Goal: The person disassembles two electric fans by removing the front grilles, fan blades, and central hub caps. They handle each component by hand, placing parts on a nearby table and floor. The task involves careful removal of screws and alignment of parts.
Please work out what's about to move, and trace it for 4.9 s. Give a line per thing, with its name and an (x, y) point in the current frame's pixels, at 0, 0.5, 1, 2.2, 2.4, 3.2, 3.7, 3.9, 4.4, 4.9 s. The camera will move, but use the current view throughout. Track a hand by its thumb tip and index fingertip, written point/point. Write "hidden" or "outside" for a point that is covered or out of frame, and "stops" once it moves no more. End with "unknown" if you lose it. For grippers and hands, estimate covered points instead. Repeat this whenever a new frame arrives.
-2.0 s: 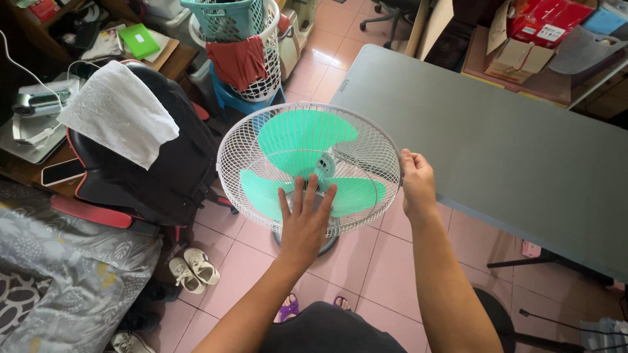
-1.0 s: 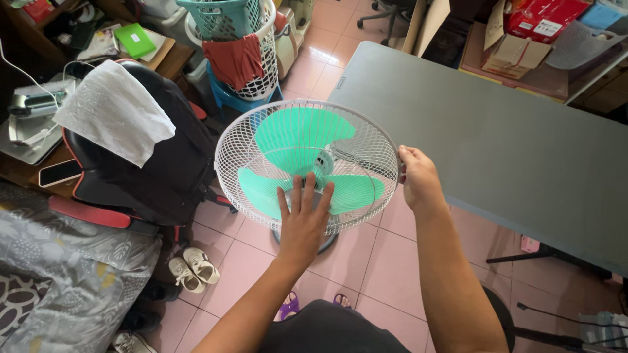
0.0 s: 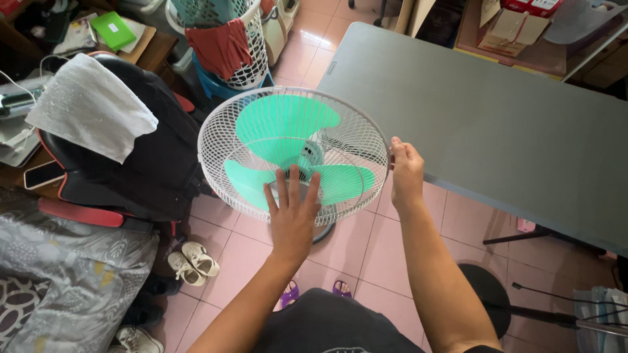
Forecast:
white wire front fan grille: (292, 160) (292, 160) (292, 160) (292, 160) (292, 160) (293, 159) (314, 161) (324, 160) (331, 158) (330, 160)
green three-blade fan propeller: (292, 165) (292, 165) (292, 165) (292, 165) (292, 165) (297, 163) (316, 164) (326, 165) (331, 170) (329, 172)
round black hub cap: hidden hidden (303, 173) (303, 173) (303, 173) (299, 173) (313, 174) (321, 174) (324, 180) (324, 183)
stand fan body with rear grille: (309, 153) (309, 153) (309, 153) (309, 153) (309, 153) (311, 144) (330, 146) (340, 146) (342, 153) (341, 156)
left hand: (317, 205)/(316, 174) (321, 206)/(319, 174) (370, 236)/(367, 217) (354, 219)/(359, 216) (356, 221)/(360, 217) (323, 237)/(327, 233) (278, 223)/(285, 222) (267, 222)/(273, 226) (262, 213)/(284, 217) (275, 222)/(283, 221)
right hand: (396, 141)/(388, 152) (408, 145)/(395, 154) (388, 196)/(378, 194) (382, 197)/(373, 200) (381, 196)/(374, 196) (352, 223)/(345, 220) (328, 230)/(323, 232) (321, 233)/(316, 232) (302, 234)/(294, 234) (300, 236)/(291, 233)

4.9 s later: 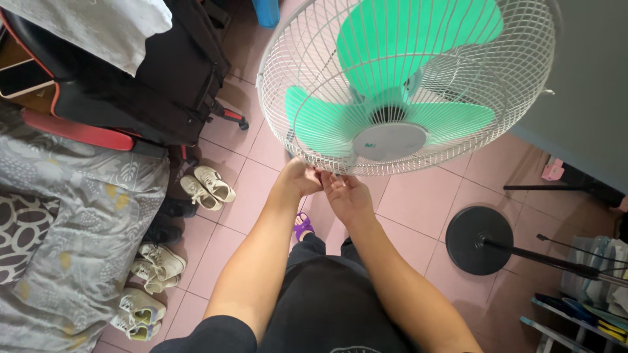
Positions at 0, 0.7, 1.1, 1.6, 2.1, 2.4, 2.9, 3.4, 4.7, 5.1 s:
white wire front fan grille: (402, 86) (406, 87) (388, 95) (394, 91) (404, 92) (395, 92) (394, 91) (398, 87) (501, 86) (578, 120)
green three-blade fan propeller: (387, 102) (392, 107) (376, 108) (381, 102) (390, 101) (384, 102) (384, 101) (391, 99) (410, 122) (410, 122)
round black hub cap: (389, 115) (393, 119) (378, 119) (383, 113) (393, 112) (390, 111) (390, 110) (395, 108) (409, 134) (409, 134)
stand fan body with rear grille: (400, 82) (400, 87) (375, 88) (375, 82) (378, 78) (369, 76) (370, 74) (390, 77) (419, 97) (419, 97)
left hand: (314, 153)/(324, 153) (299, 157)/(304, 157) (254, 128)/(264, 120) (259, 102)/(261, 94) (279, 79)/(282, 91) (273, 77)/(269, 78) (273, 75)/(264, 74) (293, 89)/(261, 73) (385, 80)/(375, 117) (437, 40)/(432, 85)
right hand: (345, 173)/(336, 168) (355, 178)/(345, 177) (348, 178)/(337, 177) (366, 173)/(358, 171) (378, 170)/(384, 172) (357, 145)/(390, 127) (445, 39)/(474, 8) (521, 39)/(551, 24) (572, 122)/(589, 108) outside

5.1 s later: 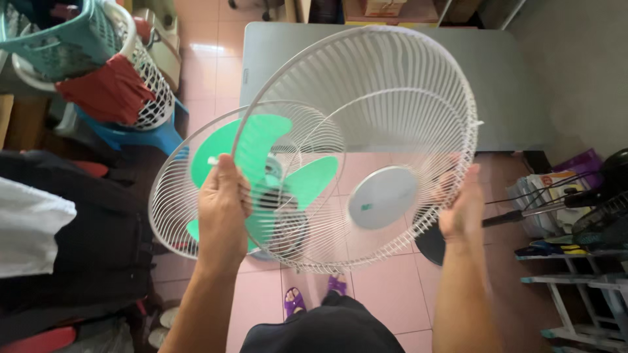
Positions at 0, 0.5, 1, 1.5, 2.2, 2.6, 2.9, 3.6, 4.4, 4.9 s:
white wire front fan grille: (361, 152) (543, 65) (439, 81) (369, 89) (328, 93) (311, 85) stops
round black hub cap: (269, 199) (269, 199) (269, 199) (269, 199) (269, 199) (269, 199) (269, 199) (269, 199) (280, 202) (282, 201)
left hand: (220, 158)/(240, 183) (411, 74)/(406, 49) (374, 88)/(353, 78) (369, 135)/(351, 141) (341, 141)/(328, 150) (346, 145)/(336, 151) (379, 120)/(375, 119) (326, 217)/(329, 208) (262, 219)/(246, 204) (258, 213)/(249, 197)
right hand: (481, 165)/(451, 157) outside/(613, 107) (526, 73)/(523, 64) (430, 79)/(429, 74) (389, 89)/(391, 74) (381, 90)/(376, 86) (380, 96)/(372, 92) (365, 165)/(361, 157) (277, 219)/(289, 195) (266, 209)/(285, 201)

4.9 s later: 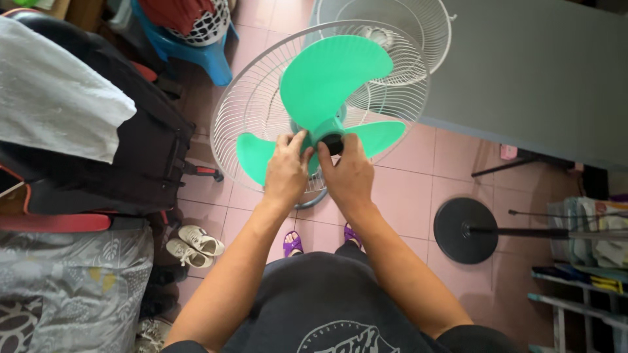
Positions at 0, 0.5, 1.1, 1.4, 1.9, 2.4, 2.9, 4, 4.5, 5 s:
left hand: (310, 149)/(304, 131) (310, 148)/(304, 133) (318, 152)/(307, 133) (319, 153)/(309, 134) (320, 153)/(309, 129) (295, 159)/(289, 146) (303, 162)/(299, 147) stops
right hand: (320, 146)/(339, 143) (318, 147)/(337, 139) (323, 144)/(343, 143) (342, 133)/(336, 143) (323, 141)/(340, 144) (318, 149)/(336, 137) (323, 146)/(340, 140) (320, 157)/(333, 138) (329, 141)/(343, 145) (323, 150)/(340, 139)

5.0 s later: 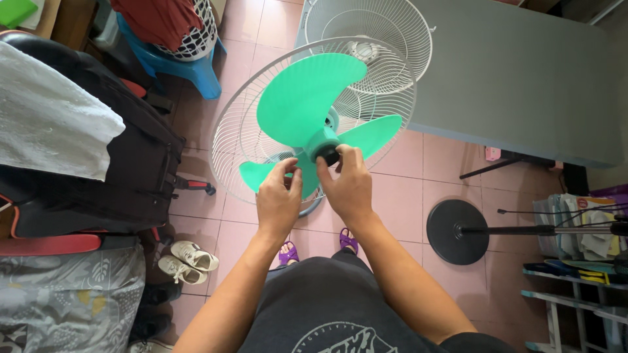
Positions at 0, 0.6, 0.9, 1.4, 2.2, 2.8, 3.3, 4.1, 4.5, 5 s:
green three-blade fan propeller: (322, 144) (321, 145) (326, 146) (331, 151) (331, 151) (331, 151) (331, 151) (331, 151) (312, 144) (310, 150)
round black hub cap: (328, 154) (327, 155) (348, 162) (428, 158) (451, 116) (433, 114) (413, 101) stops
left hand: (299, 170)/(296, 159) (307, 170)/(304, 159) (316, 172)/(314, 162) (421, 157)/(421, 150) (448, 114)/(443, 112) (428, 118)/(423, 118) (478, 91)/(481, 89) (315, 165)/(295, 150) (307, 162)/(291, 142) (304, 165)/(291, 151)
right hand: (319, 161)/(336, 150) (314, 164)/(334, 150) (341, 164)/(347, 161) (434, 166)/(452, 141) (465, 115)/(471, 92) (449, 116)/(456, 90) (488, 85)/(499, 65) (332, 167)/(340, 127) (320, 163)/(323, 127) (318, 163)/(324, 132)

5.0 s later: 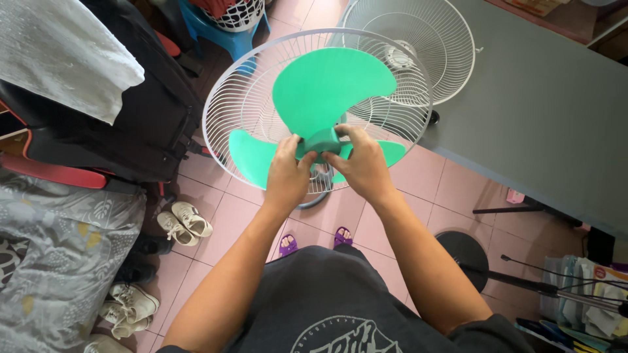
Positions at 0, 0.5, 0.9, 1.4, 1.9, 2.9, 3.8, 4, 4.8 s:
green three-blade fan propeller: (321, 141) (320, 147) (324, 147) (323, 151) (330, 169) (569, 158) (500, 50) (476, 42) (448, 35)
stand fan body with rear grille: (326, 116) (326, 116) (308, 117) (309, 119) (327, 125) stops
left hand: (312, 155)/(302, 138) (269, 143)/(257, 139) (218, 115)/(210, 117) (219, 113)/(208, 117) (214, 117)/(196, 104) (470, 151)/(470, 139) (496, 87)/(479, 69) (491, 77)/(468, 61) (466, 55)/(444, 49)
right hand: (326, 155)/(339, 126) (309, 164)/(329, 133) (311, 160)/(327, 134) (313, 163)/(327, 136) (319, 180)/(336, 155) (535, 170)/(595, 146) (486, 64)/(511, 31) (465, 55)/(481, 23) (445, 53)/(450, 27)

